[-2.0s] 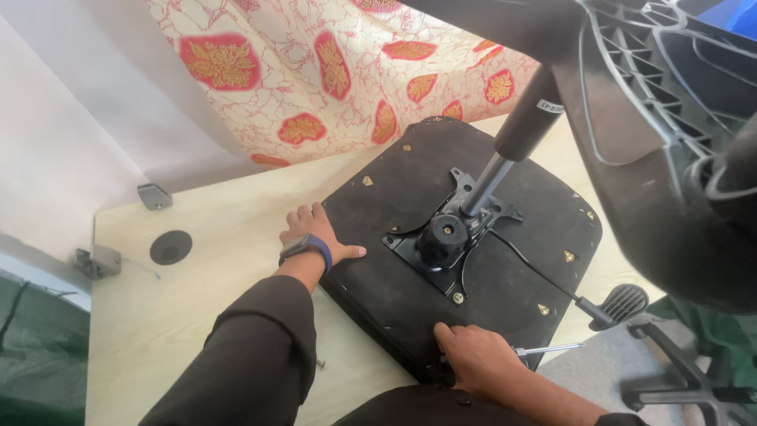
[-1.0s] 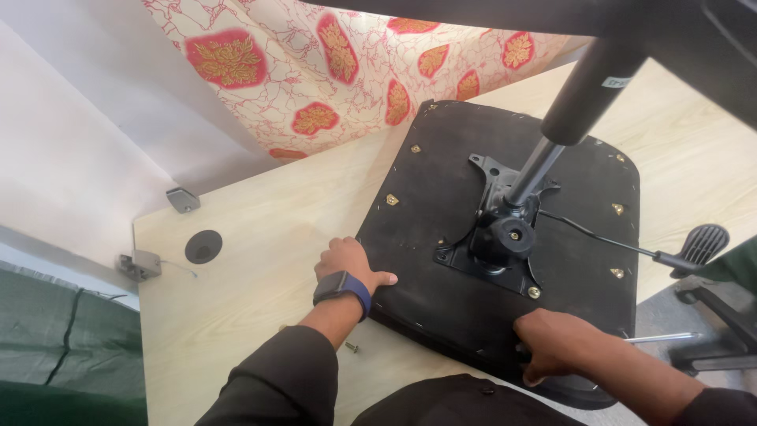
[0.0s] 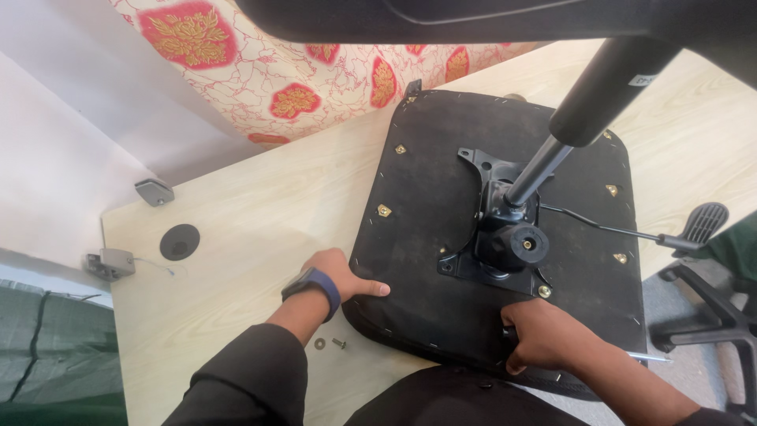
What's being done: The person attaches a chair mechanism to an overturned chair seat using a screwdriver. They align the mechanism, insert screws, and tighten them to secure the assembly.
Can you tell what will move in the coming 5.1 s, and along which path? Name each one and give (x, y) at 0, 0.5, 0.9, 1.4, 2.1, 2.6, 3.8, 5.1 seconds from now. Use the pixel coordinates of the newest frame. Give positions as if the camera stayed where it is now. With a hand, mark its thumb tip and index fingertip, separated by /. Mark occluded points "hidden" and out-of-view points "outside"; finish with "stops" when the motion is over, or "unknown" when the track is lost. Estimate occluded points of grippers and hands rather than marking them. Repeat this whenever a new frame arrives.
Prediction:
black-handled screwdriver: (511, 334) (515, 334) (519, 329) (529, 335) (523, 326) (518, 324) (518, 319) (516, 316)
metal washer: (272, 318) (272, 318) (272, 318) (272, 318) (269, 327) (291, 279) (447, 265) (447, 265)
brass-coloured screw: (283, 322) (283, 322) (283, 322) (283, 322) (283, 322) (283, 322) hidden (282, 289)
left hand: (385, 294)/(345, 279) (379, 293)/(344, 276) (299, 289)/(290, 280) (269, 327)/(250, 316) (270, 329)/(260, 330) (291, 281)/(287, 279) (370, 256)/(371, 255) (296, 287)/(290, 283)
right hand: (514, 374)/(513, 339) (515, 376)/(522, 339) (511, 369)/(522, 334) (512, 368)/(527, 335) (512, 366)/(523, 327) (507, 365)/(517, 320) (507, 351)/(518, 328) (506, 350)/(522, 335)

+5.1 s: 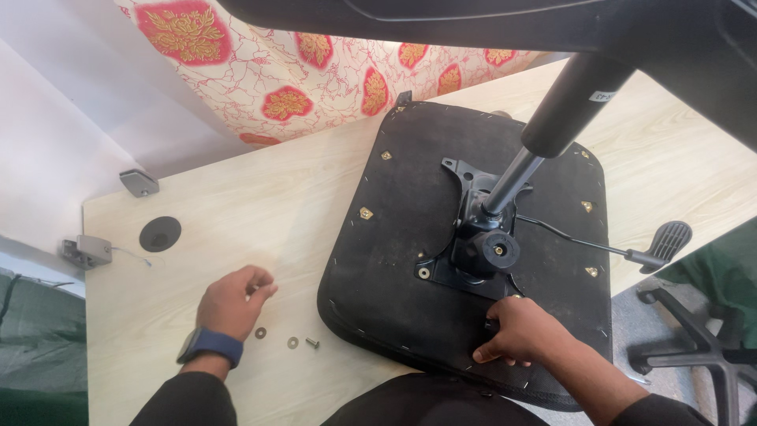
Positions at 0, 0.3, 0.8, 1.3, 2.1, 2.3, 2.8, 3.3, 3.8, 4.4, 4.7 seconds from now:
black-handled screwdriver: (492, 325) (499, 329) (501, 327) (501, 326) (498, 329) (498, 330) (496, 256) (460, 225) (463, 219) (457, 217) (456, 215)
brass-coloured screw: (259, 288) (344, 257) (410, 266) (412, 261) (426, 262) (430, 264) (434, 263) (429, 263) stops
left hand: (274, 286)/(269, 282) (350, 260)/(347, 238) (413, 270)/(415, 260) (413, 266)/(414, 254) (428, 265)/(427, 258) (432, 269)/(432, 261) (435, 268)/(431, 259) (427, 264)/(429, 257) stops
right hand: (480, 359)/(496, 344) (482, 359)/(499, 330) (483, 358)/(502, 333) (483, 358)/(501, 330) (479, 355)/(500, 338) (478, 351)/(497, 336) (466, 259)/(470, 257) (443, 218)/(444, 205) (453, 204)/(454, 195) (444, 199)/(447, 190) (444, 197)/(446, 188)

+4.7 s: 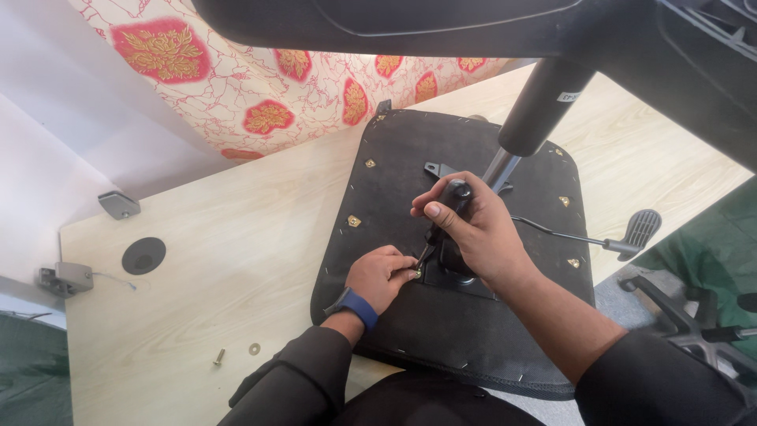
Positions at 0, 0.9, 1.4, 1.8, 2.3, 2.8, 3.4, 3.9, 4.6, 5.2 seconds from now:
black-handled screwdriver: (442, 220) (439, 221) (428, 217) (420, 225) (419, 224) (427, 225) stops
left hand: (415, 272)/(417, 263) (415, 275)/(417, 264) (420, 268)/(414, 252) (417, 263)/(415, 255) (416, 264)/(406, 247) (424, 259)/(428, 251) (427, 260)/(433, 251) (421, 255)/(424, 244) stops
right hand: (430, 204)/(431, 195) (418, 200)/(434, 193) (402, 215)/(420, 171) (410, 208)/(417, 171) (408, 219)/(433, 183) (432, 219)/(412, 175) (430, 209)/(428, 185) (434, 219)/(424, 188) (436, 219)/(435, 188) (432, 208)/(438, 182)

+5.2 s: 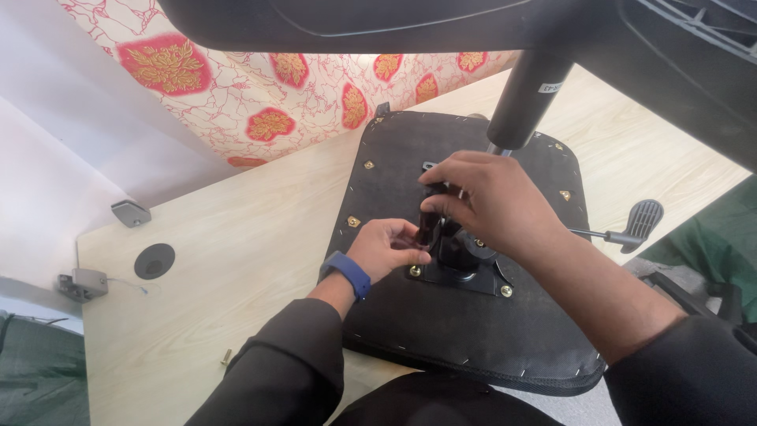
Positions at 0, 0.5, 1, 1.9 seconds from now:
right hand: (425, 207)/(430, 181) (422, 205)/(429, 176) (424, 211)/(439, 184) (431, 210)/(458, 195)

